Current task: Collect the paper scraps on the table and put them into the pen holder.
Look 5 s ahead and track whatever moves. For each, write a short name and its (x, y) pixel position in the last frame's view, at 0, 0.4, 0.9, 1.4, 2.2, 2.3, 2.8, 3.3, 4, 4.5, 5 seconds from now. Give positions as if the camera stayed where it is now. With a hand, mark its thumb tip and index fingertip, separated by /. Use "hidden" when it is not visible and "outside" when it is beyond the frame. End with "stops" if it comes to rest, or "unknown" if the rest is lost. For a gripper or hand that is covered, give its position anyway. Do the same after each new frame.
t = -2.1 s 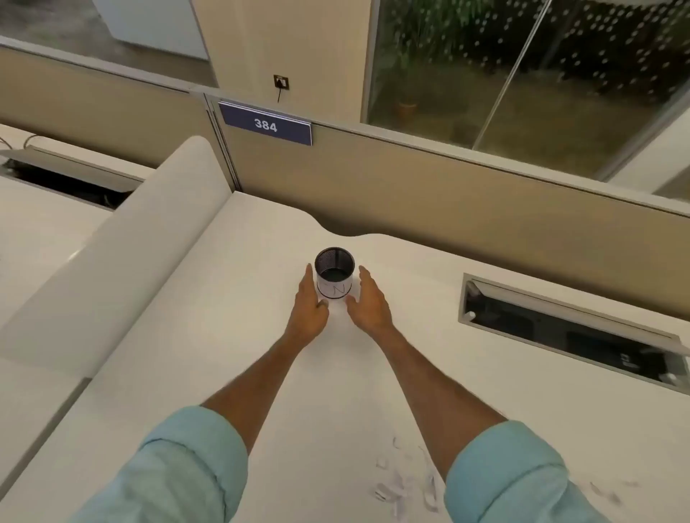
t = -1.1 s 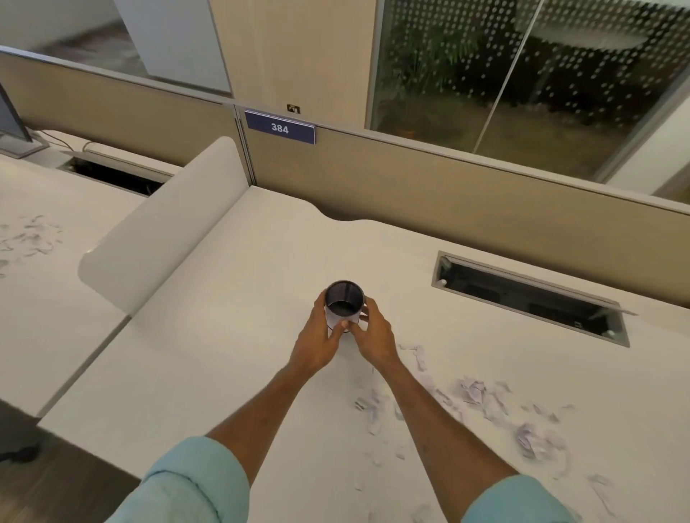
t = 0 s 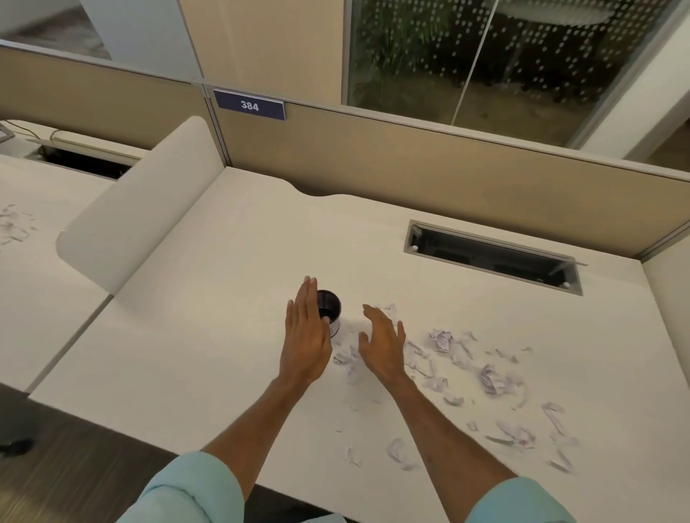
small crumpled paper wad: (410, 352) (410, 352) (406, 340) (398, 327) (323, 314) (324, 313) hidden hidden hidden hidden hidden
crumpled paper wad: (441, 341) (439, 341) (436, 341) (423, 328) (357, 299) (356, 292) (320, 299) (325, 311) stops
crumpled purplish paper ball: hidden (424, 413) (424, 413) (424, 413) (424, 413) (424, 413) (424, 413) (424, 413) (424, 413) (428, 412) (407, 372)
large crumpled paper wad: (493, 380) (493, 380) (493, 380) (493, 380) (493, 380) (493, 380) (493, 380) (493, 380) (493, 380) (486, 377) (471, 362)
left hand: (320, 317)/(311, 282) (391, 333)/(398, 317) (394, 345)/(404, 326) (399, 331)/(395, 319) (323, 307)/(320, 297) (322, 305)/(321, 296) (295, 300)/(306, 286) (307, 315)/(322, 304) (410, 373)/(422, 362) (433, 417)/(439, 396) (415, 376)/(410, 363)
right hand: (367, 333)/(368, 307) (438, 338)/(431, 313) (450, 351)/(436, 329) (426, 326)/(426, 327) (364, 293)/(361, 293) (364, 287)/(360, 286) (324, 296)/(321, 290) (342, 311)/(333, 300) (458, 371)/(447, 359) (502, 399)/(497, 366) (476, 366)/(480, 361)

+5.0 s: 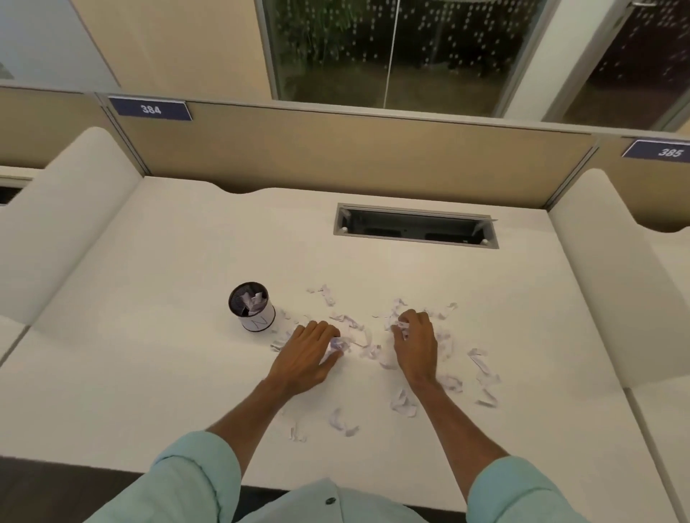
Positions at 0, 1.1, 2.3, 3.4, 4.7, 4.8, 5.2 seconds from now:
crumpled purplish paper ball: (337, 345) (253, 299) hidden hidden hidden hidden hidden
large crumpled paper wad: (401, 326) (282, 276) (247, 306) (246, 310) hidden hidden hidden
bunch of torn paper scraps: (358, 334) (358, 334) (358, 334) (358, 334) (347, 326) (345, 327) (354, 341)
left hand: (341, 346)/(338, 336) (244, 299)/(245, 296) (227, 303)/(234, 299) (222, 296)/(229, 299) (330, 322)/(338, 302) (330, 328)/(338, 310) (342, 348)/(348, 308)
right hand: (398, 327)/(402, 322) (274, 278)/(273, 266) (248, 304)/(252, 307) (244, 305)/(249, 309) (371, 323)/(369, 304) (364, 326)/(361, 311) (372, 325)/(383, 318)

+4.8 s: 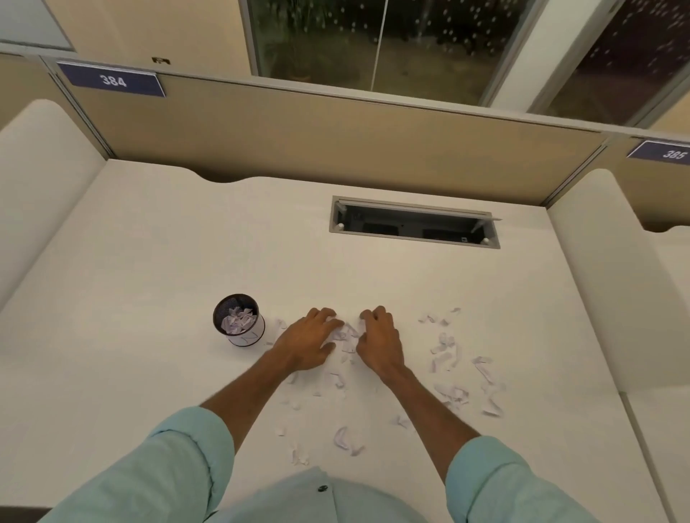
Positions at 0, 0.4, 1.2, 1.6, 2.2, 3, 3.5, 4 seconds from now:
bunch of torn paper scraps: (346, 336) (358, 354) (348, 351) (336, 345) (261, 306) (231, 301) (231, 318) (238, 316)
left hand: (333, 341)/(340, 319) (347, 364)/(352, 318) (335, 349)/(341, 337) (318, 339)/(327, 335) (243, 309)/(250, 300) (219, 297)/(224, 282) (190, 282)/(203, 265) (214, 321)/(224, 316)
right hand: (368, 337)/(364, 320) (378, 338)/(388, 328) (346, 362)/(355, 344) (351, 345)/(352, 344) (268, 309)/(271, 306) (263, 302)/(238, 285) (267, 296)/(242, 290) (264, 310)/(254, 296)

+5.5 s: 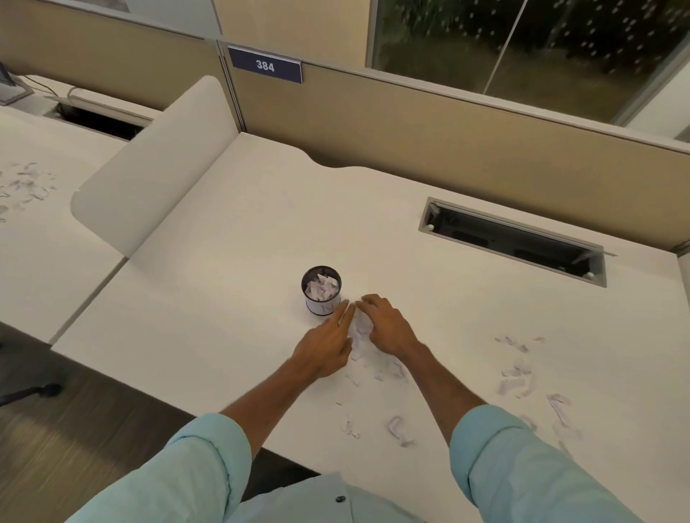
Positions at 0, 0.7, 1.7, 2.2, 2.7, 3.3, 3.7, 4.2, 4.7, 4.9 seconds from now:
bunch of small paper scraps: (364, 347) (379, 360) (375, 365) (384, 375) (377, 375) (366, 359) (358, 332) (321, 273) (319, 279) (318, 281)
left hand: (351, 335)/(351, 302) (351, 345)/(353, 320) (360, 366)/(368, 339) (366, 392)/(354, 340) (361, 394)/(363, 334) (357, 359)/(358, 350) (346, 331)/(350, 325) (323, 270)/(319, 270) (299, 246)/(310, 251) (293, 246)/(304, 249)
right hand: (372, 326)/(360, 301) (415, 350)/(393, 333) (398, 354)/(380, 348) (433, 371)/(428, 355) (383, 395)/(398, 359) (364, 368)/(365, 356) (366, 339)/(366, 338) (325, 274)/(329, 272) (341, 265)/(319, 255) (348, 268)/(318, 256)

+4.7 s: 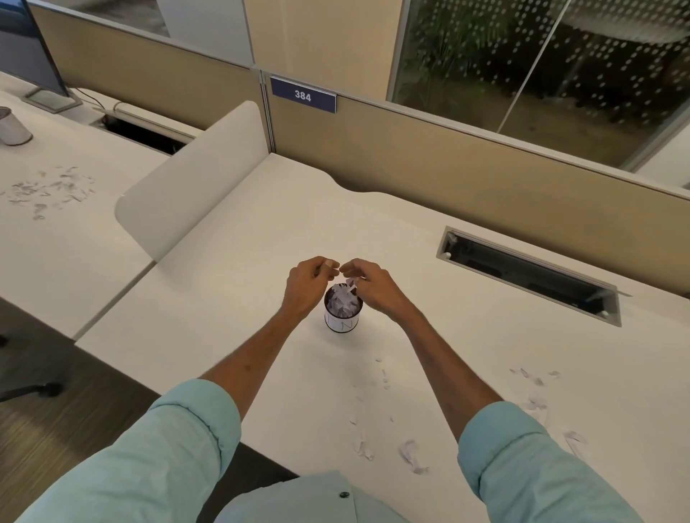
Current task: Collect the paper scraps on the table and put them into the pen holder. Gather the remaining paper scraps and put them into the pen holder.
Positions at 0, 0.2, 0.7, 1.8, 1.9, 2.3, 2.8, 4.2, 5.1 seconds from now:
bunch of paper strips and scraps: (544, 416) (544, 416) (544, 416) (544, 416) (544, 416) (544, 416) (544, 416) (562, 450) (546, 452)
left hand: (328, 262)/(337, 268) (322, 262)/(332, 265) (332, 302)/(340, 298) (333, 312)/(334, 299) (334, 322)/(336, 310) (374, 446)/(342, 395) (370, 446)/(358, 415) (459, 426)/(459, 391) (394, 392)/(403, 359)
right hand: (366, 284)/(345, 273) (374, 286)/(345, 273) (366, 310)/(352, 302) (413, 334)/(391, 312) (412, 355)/(391, 332) (382, 383)/(372, 366) (408, 422)/(396, 416) (483, 450)/(484, 412) (409, 450)/(407, 410)

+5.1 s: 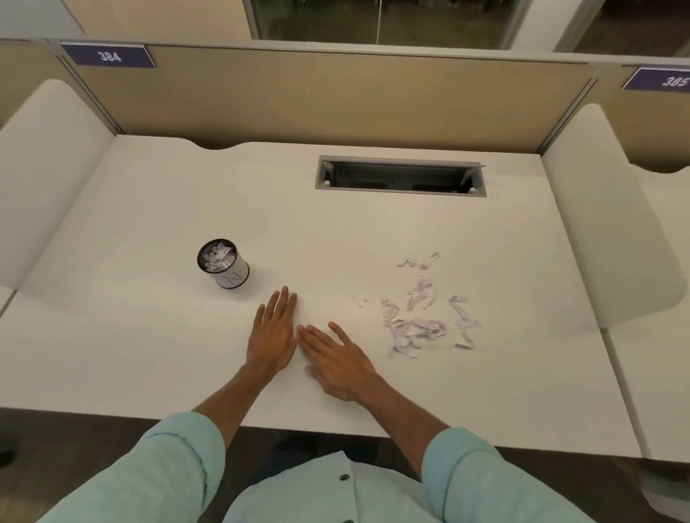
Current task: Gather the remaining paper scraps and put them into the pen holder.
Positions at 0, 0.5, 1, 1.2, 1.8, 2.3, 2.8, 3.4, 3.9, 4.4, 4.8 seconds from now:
bunch of paper strips and scraps: (423, 319) (438, 317) (420, 321) (422, 317) (415, 315) (406, 317) (400, 316) (383, 292) (273, 247) (202, 241) (203, 247)
left hand: (289, 322)/(290, 290) (329, 313)/(330, 286) (376, 318)/(358, 291) (391, 322)/(381, 294) (403, 354)/(401, 289) (397, 338)/(400, 284) (389, 318)/(391, 309) (364, 283)/(366, 285) (254, 244)/(259, 243) (203, 251)/(205, 246) (188, 258)/(195, 233)
right hand: (311, 363)/(303, 332) (377, 322)/(381, 293) (495, 325)/(492, 328) (463, 317)/(465, 318) (459, 313)/(461, 291) (432, 320)/(428, 289) (403, 322)/(408, 312) (393, 293)/(396, 297) (282, 250)/(286, 251) (211, 241)/(218, 244) (225, 251)/(208, 235)

